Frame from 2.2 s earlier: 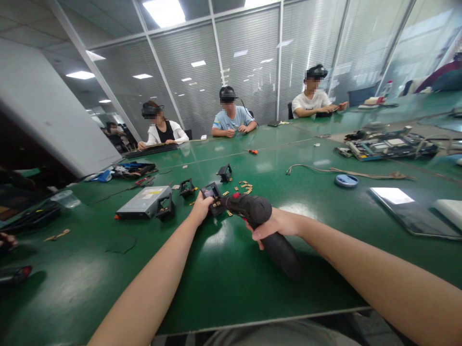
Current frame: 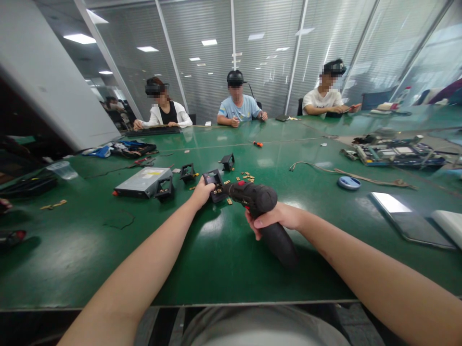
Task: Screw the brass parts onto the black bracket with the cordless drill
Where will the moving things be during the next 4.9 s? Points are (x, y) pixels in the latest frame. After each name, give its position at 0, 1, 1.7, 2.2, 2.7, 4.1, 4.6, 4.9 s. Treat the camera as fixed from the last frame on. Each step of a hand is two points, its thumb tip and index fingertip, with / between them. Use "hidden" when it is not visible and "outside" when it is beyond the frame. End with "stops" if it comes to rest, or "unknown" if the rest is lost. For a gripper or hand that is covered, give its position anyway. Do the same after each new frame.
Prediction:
right hand: (256, 229)/(250, 223) (250, 224)/(249, 212) stops

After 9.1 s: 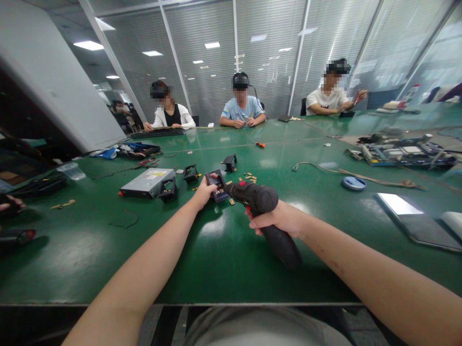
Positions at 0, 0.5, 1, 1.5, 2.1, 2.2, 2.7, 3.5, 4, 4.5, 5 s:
left hand: (216, 190)/(216, 178) (217, 191)/(216, 178) (217, 191)/(216, 178) (216, 185)/(216, 178) (216, 178)/(216, 177) (215, 178)/(216, 177) (215, 180)/(215, 178) stops

